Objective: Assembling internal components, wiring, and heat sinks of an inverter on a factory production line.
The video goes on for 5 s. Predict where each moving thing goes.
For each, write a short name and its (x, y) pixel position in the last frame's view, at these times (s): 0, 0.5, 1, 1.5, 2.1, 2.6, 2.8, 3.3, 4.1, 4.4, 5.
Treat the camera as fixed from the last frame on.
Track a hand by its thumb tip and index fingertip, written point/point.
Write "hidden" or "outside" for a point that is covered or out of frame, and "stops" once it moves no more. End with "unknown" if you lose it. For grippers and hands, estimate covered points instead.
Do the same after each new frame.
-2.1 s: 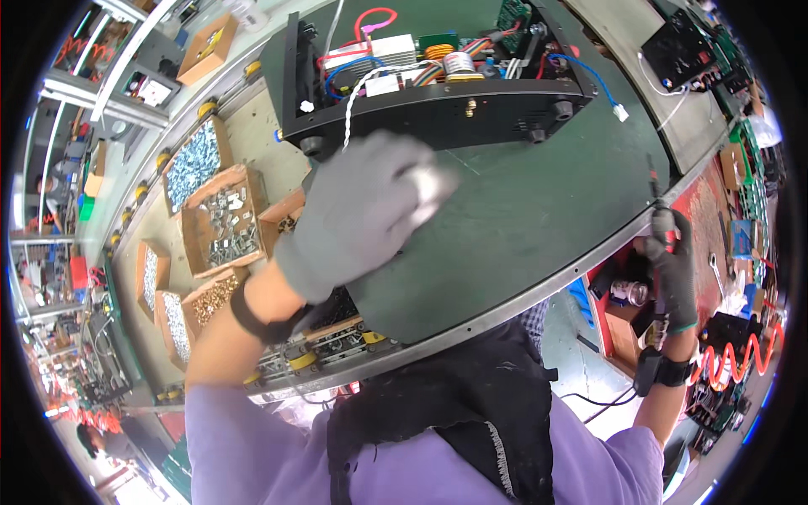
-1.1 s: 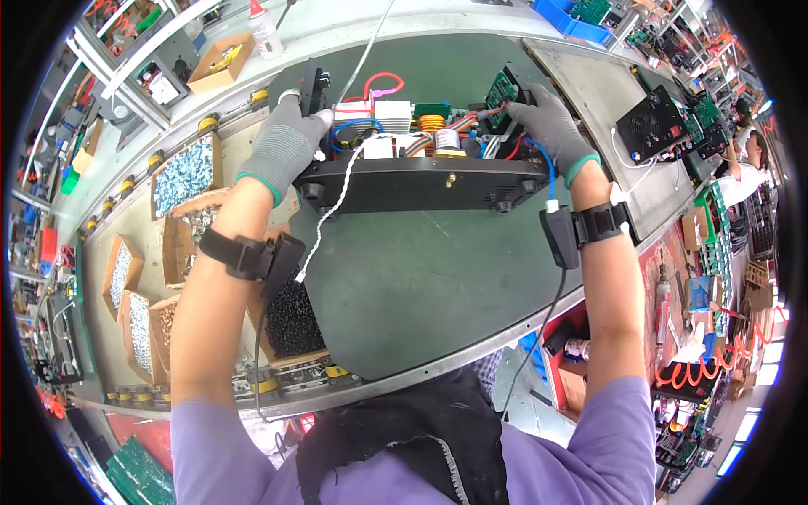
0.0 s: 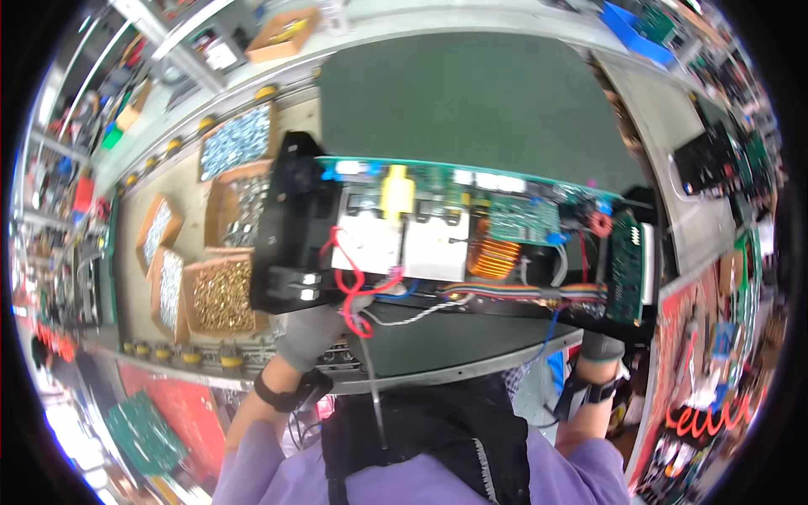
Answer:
black inverter chassis with circuit boards: (454, 240) (433, 178) (426, 128) (418, 127) (416, 125) (418, 123) (413, 125) (414, 128) (357, 152) (360, 149) (376, 138)
green-handled pliers: hidden hidden hidden hidden hidden hidden hidden hidden (619, 202) (674, 188) (507, 307)
left hand: (366, 299)/(350, 260) (349, 247)/(330, 210) (473, 294)/(502, 266) (504, 203)/(498, 190) (496, 205)/(490, 187) (501, 206)/(497, 185) (495, 205)/(491, 186) (495, 202)/(491, 184) (464, 216)/(457, 210) (454, 212)/(460, 201) (458, 307)/(471, 279)
right hand: (641, 260)/(607, 235) (614, 227)/(591, 203) (587, 192)/(574, 182) (566, 192)/(557, 184) (558, 193)/(553, 184) (560, 194)/(554, 183) (557, 195)/(551, 183) (555, 193)/(552, 183) (621, 204)/(626, 202) (659, 206)/(663, 198) (503, 357)/(502, 304)

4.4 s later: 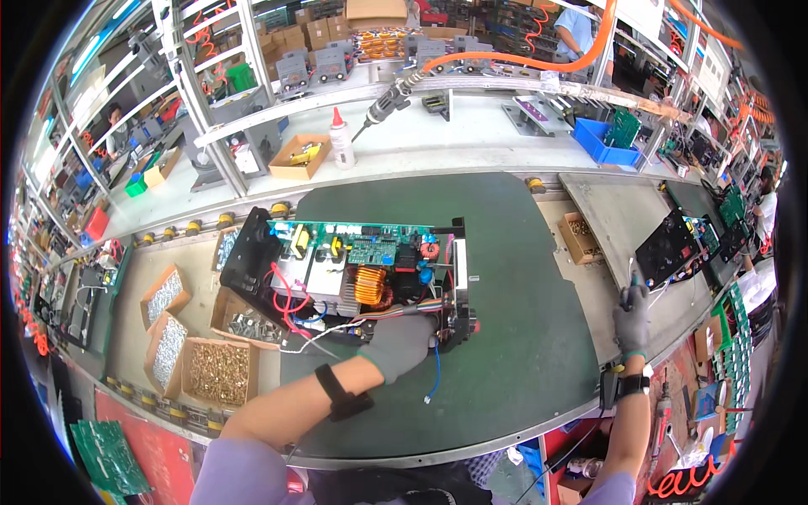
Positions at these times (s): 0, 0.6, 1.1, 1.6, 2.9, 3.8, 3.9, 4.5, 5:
black inverter chassis with circuit boards: (353, 278) (366, 271) (366, 271) (368, 274) (373, 274) (374, 275) (375, 275) (378, 275) (381, 275)
green-handled pliers: (634, 288) (452, 402) (450, 386) (437, 370) (424, 354) (444, 365) (438, 359) (421, 347) (428, 347)
left hand: (425, 333)/(430, 324) (418, 404)/(432, 385) (436, 428)/(440, 407) (408, 343)/(409, 331) (412, 338)/(414, 329) (410, 334)/(412, 330) (411, 335)/(413, 331) (413, 334)/(414, 330) (414, 334)/(420, 328)
right hand: (620, 309)/(624, 300) (448, 440)/(447, 399) (449, 402)/(445, 373) (428, 388)/(421, 372) (431, 362)/(430, 352) (434, 397)/(426, 388) (434, 385)/(424, 374) (429, 352)/(409, 332) (436, 355)/(421, 336)

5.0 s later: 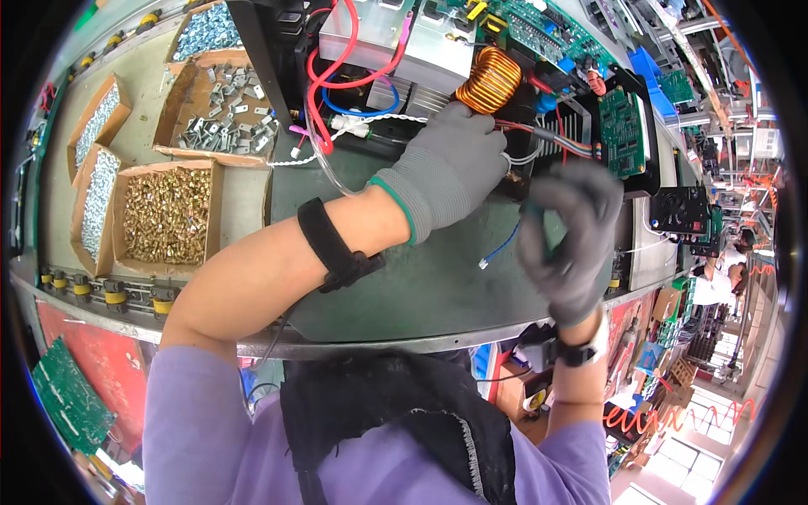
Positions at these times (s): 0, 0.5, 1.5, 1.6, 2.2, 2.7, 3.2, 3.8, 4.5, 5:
black inverter chassis with circuit boards: (457, 81) (468, 82) (524, 101) (520, 100) (526, 100) (525, 98) (523, 98) (521, 99) (511, 98) (503, 95)
green-handled pliers: (530, 202) (539, 202) (571, 214) (575, 193) (576, 199) (577, 195) (576, 181) (573, 183) (561, 222) (555, 215)
left hand: (477, 173)/(482, 166) (487, 174)/(489, 170) (528, 185)/(526, 180) (527, 185)/(526, 179) (531, 185)/(527, 180) (531, 185)/(529, 180) (526, 182)/(526, 178) (525, 184)/(526, 177) (516, 182)/(518, 174) (509, 179)/(513, 173)
right hand: (528, 214)/(537, 186) (535, 223)/(541, 202) (569, 239)/(575, 219) (588, 196)/(588, 173) (591, 197)/(588, 174) (593, 190)/(591, 162) (590, 185)/(586, 155) (590, 183)/(589, 155) (566, 239)/(571, 215) (560, 236)/(562, 206)

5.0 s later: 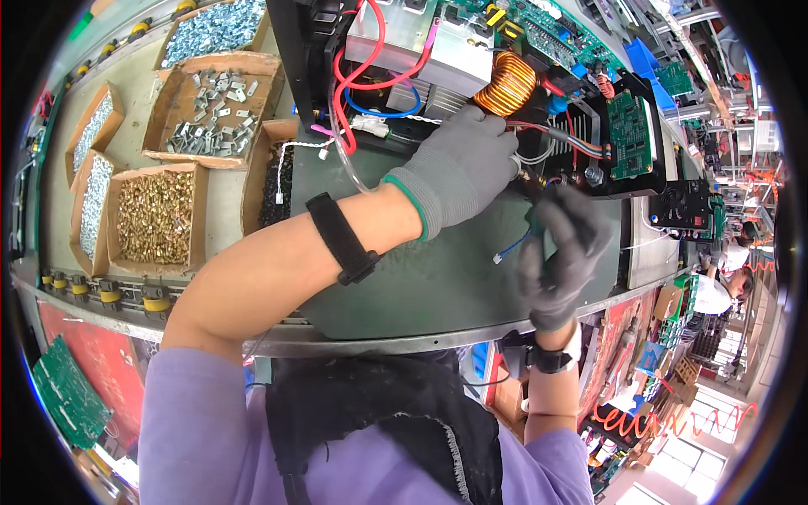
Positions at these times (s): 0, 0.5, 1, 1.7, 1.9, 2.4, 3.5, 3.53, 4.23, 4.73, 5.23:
black inverter chassis with circuit boards: (476, 82) (476, 84) (493, 80) (440, 65) (424, 62) (428, 53) (482, 62) stops
red and silver pneumatic screwdriver: (620, 351) (620, 351) (620, 351) (620, 351) (623, 343) (601, 327) (485, 303) (485, 305) (478, 312) (454, 321) (482, 327)
green-handled pliers: (539, 208) (541, 206) (561, 154) (614, 238) hidden hidden hidden hidden hidden hidden hidden
left hand: (492, 173)/(496, 166) (492, 172)/(497, 165) (494, 170)/(506, 163) (465, 166)/(469, 146) (453, 171)/(449, 152) (490, 142)/(485, 134) (182, 236)/(178, 219) (182, 235)/(177, 220) (172, 239)/(170, 230) (275, 212)/(295, 206) (440, 193)/(440, 237)
right hand: (546, 232)/(546, 199) (555, 228)/(560, 194) (572, 167)/(565, 130) (614, 243)/(634, 231) (627, 309)/(640, 308) (598, 314)/(601, 304) (493, 333)/(481, 282) (493, 334)/(481, 283) (481, 338)/(477, 288) (448, 358)/(450, 283) (466, 360)/(489, 300)

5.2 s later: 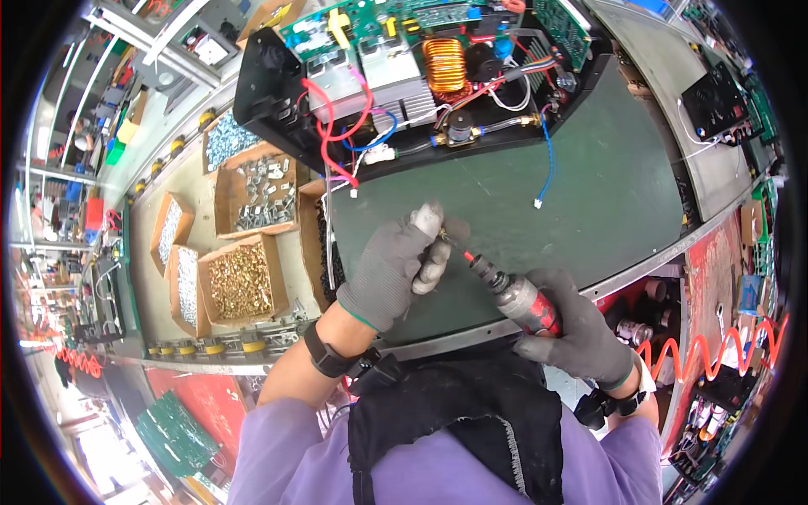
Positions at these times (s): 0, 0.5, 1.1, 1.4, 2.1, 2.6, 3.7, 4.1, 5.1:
red and silver pneumatic screwdriver: (533, 311) (540, 309) (540, 295) (540, 296) (579, 197) (570, 151) (566, 118) (562, 119) (500, 250)
small brass screw: (444, 236) (457, 212) (462, 186) (465, 187) hidden hidden hidden hidden hidden
left hand: (432, 199)/(461, 236) (451, 186)/(476, 211) (445, 154)/(478, 182) (460, 160)/(480, 184) outside outside outside outside outside
right hand: (520, 347)/(530, 282) (537, 341)/(526, 290) (536, 328)/(527, 275) (537, 328)/(529, 274) (575, 207)/(553, 182) (567, 150)/(550, 148) (557, 109)/(546, 132) (557, 114)/(544, 133) (488, 288)/(503, 233)

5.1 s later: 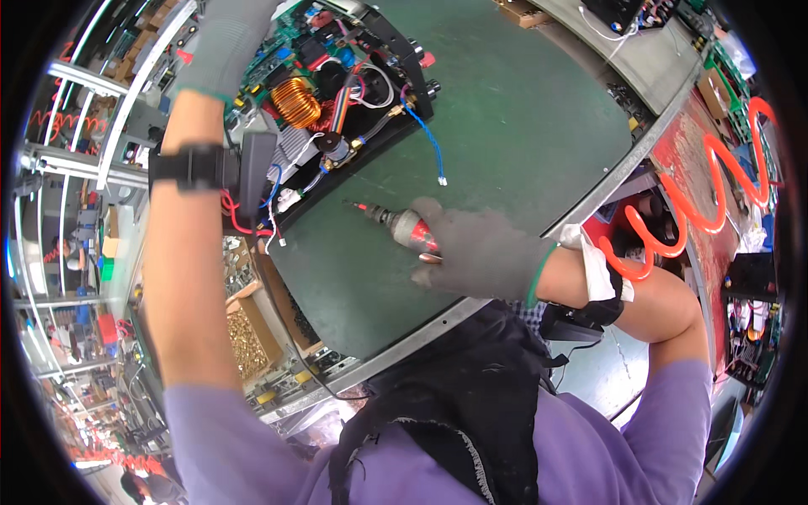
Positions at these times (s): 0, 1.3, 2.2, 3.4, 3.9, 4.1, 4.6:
black inverter chassis with circuit boards: (303, 114) (298, 114) (298, 114) (290, 126) (286, 148) (287, 153) (285, 157)
red and silver pneumatic screwdriver: (420, 236) (463, 212) (454, 288) (440, 157) (444, 148) stops
left hand: outside (259, 338)/(257, 336) (332, 236)/(335, 229) (279, 29)/(301, 19) (248, 29)/(276, 22) (254, 29)/(280, 23) (262, 30)/(285, 25)
right hand: (428, 276)/(432, 219) (453, 244)/(457, 193) (451, 335)/(439, 259) (414, 135)/(427, 155) (421, 145)/(436, 159) stops

